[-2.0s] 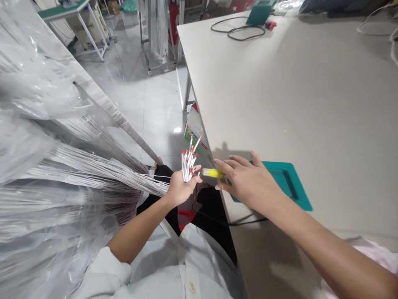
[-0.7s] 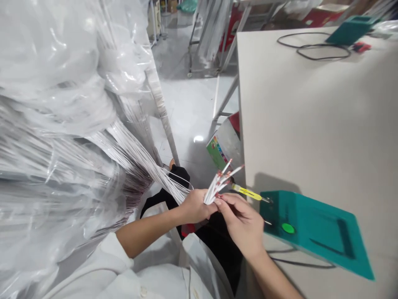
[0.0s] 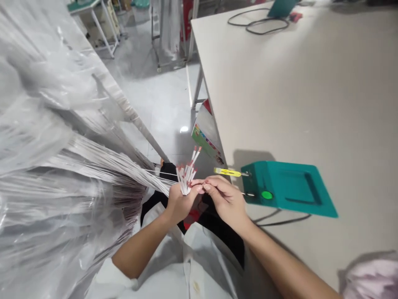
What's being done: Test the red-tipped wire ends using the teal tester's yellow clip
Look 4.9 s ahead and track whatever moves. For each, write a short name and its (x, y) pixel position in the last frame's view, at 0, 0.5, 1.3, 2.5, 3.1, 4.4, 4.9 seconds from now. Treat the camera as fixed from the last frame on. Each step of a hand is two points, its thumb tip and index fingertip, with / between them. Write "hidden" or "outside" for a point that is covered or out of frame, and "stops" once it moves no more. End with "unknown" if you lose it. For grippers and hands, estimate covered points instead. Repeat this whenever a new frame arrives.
bundle of white red-tipped wires: (186, 179) (193, 180) (181, 176) (182, 179) (184, 179) (181, 187) (176, 188)
left hand: (201, 185)/(206, 189) (204, 187)/(205, 192) (200, 186)/(200, 195) (201, 190)/(202, 196) (203, 191)/(203, 198) (199, 199)/(198, 208) (196, 197)/(196, 205)
right hand: (206, 185)/(202, 189) (210, 182)/(205, 186) (215, 184)/(208, 176) (208, 188)/(202, 189) (206, 184)/(203, 190) (202, 192)/(198, 198) (203, 194)/(197, 196)

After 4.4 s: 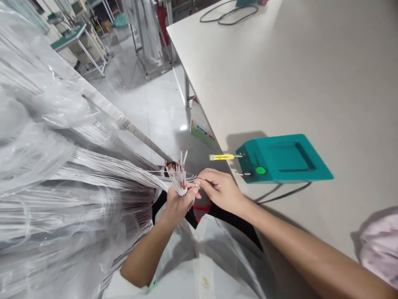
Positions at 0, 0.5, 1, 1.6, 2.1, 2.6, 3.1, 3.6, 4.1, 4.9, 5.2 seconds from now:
bundle of white red-tipped wires: (178, 179) (174, 181) (185, 176) (183, 170) (187, 155) (194, 153) (197, 153) (190, 156) (180, 167) (185, 170) (164, 168)
left hand: (196, 187)/(198, 196) (193, 185)/(196, 193) (199, 185)/(201, 186) (201, 177)/(202, 182) (205, 164)/(203, 154) (210, 162)/(208, 152) (210, 163)/(209, 153) (205, 164)/(203, 153) (201, 180)/(200, 163) (197, 179)/(197, 169) (179, 168)/(179, 163)
right hand: (198, 179)/(196, 187) (198, 181)/(194, 184) (200, 178)/(208, 189) (208, 176)/(206, 180) (229, 158)/(227, 159) (230, 159)/(234, 161) (228, 161)/(228, 155) (220, 166)/(219, 146) (201, 176)/(199, 176) (204, 180)/(193, 174) (206, 178)/(202, 176)

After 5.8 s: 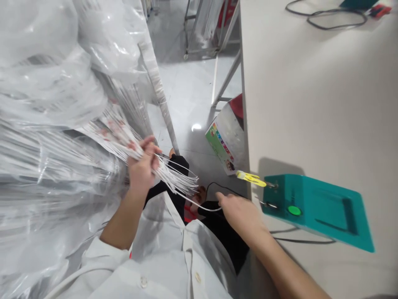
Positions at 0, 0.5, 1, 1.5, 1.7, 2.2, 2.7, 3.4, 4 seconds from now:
bundle of white red-tipped wires: (127, 145) (204, 171) (199, 168) (206, 170) (209, 171) (197, 170) (204, 173) (200, 171) (193, 166)
left hand: (155, 145)/(155, 141) (209, 184)/(209, 188) (211, 180)/(213, 182) (214, 180)/(215, 187) (213, 181)/(212, 187) (214, 178)/(213, 188) (221, 185)/(207, 196) (219, 182)/(216, 192) (211, 176)/(206, 185)
right hand: (226, 201)/(221, 199) (209, 183)/(205, 180) (222, 179)/(222, 184) (222, 183)/(218, 181) (222, 182)/(219, 179) (222, 180)/(219, 186) (225, 186)/(220, 189) (226, 179)/(218, 182) (233, 181)/(223, 181)

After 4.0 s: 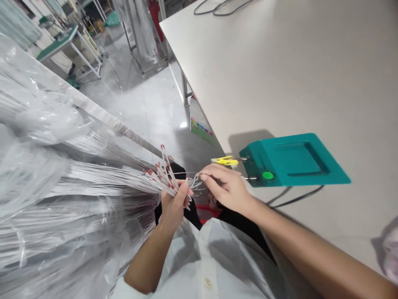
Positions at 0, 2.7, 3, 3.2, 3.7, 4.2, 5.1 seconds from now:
bundle of white red-tipped wires: (167, 180) (173, 184) (186, 183) (190, 184) (183, 185) (188, 175) (201, 158)
left hand: (186, 182)/(188, 191) (191, 184)/(195, 190) (196, 189)/(200, 189) (197, 190)/(200, 188) (200, 191)/(201, 192) (206, 185)/(205, 178) (215, 170)/(212, 158)
right hand: (202, 179)/(196, 182) (199, 181)/(195, 181) (204, 185)/(201, 188) (206, 186)/(202, 190) (205, 181)/(202, 184) (223, 180)/(218, 173) (238, 160)/(234, 163)

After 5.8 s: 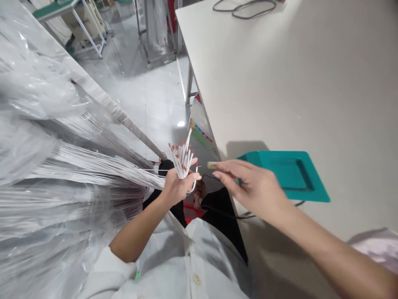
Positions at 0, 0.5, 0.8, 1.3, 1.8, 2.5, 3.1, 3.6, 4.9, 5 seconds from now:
bundle of white red-tipped wires: (182, 162) (181, 170) (179, 168) (162, 169) (179, 172) (173, 173) (172, 174) stops
left hand: (200, 175)/(197, 159) (198, 185)/(196, 169) (195, 177)/(198, 176) (179, 167)/(186, 169) (194, 177)/(195, 182) (192, 182)/(192, 191) (192, 188)/(190, 199) (191, 184)/(192, 193) (191, 186)/(192, 189) (191, 186)/(193, 189)
right hand: (216, 175)/(210, 167) (198, 178)/(195, 181) (201, 180)/(196, 174) (198, 177)/(199, 182) (201, 177)/(195, 177) (197, 179)/(195, 184) (194, 189)/(193, 189) (194, 182)/(194, 184) (193, 183)/(191, 180) (192, 182)/(192, 185)

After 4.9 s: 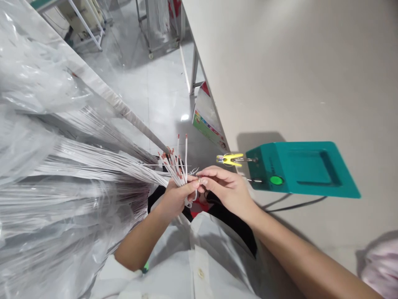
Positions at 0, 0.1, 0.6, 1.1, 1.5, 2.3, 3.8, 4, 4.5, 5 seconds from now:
bundle of white red-tipped wires: (177, 169) (176, 169) (179, 170) (182, 173) (199, 179) (195, 153) (194, 159) (194, 158) (194, 165) (199, 174)
left hand: (199, 181)/(201, 184) (200, 181)/(201, 184) (198, 178)/(200, 182) (201, 181)/(203, 190) (205, 186)/(206, 187) (218, 163)/(213, 150) (213, 168)/(208, 155) (212, 168)/(208, 155) (217, 179)/(216, 162) unknown
right hand: (202, 178)/(199, 175) (201, 177)/(200, 180) (210, 179)/(203, 178) (208, 181)/(202, 181) (209, 181)/(212, 189) (251, 157)/(244, 161) (233, 165)/(232, 152) (236, 163)/(232, 153) (230, 177)/(220, 176) (224, 172)/(215, 173)

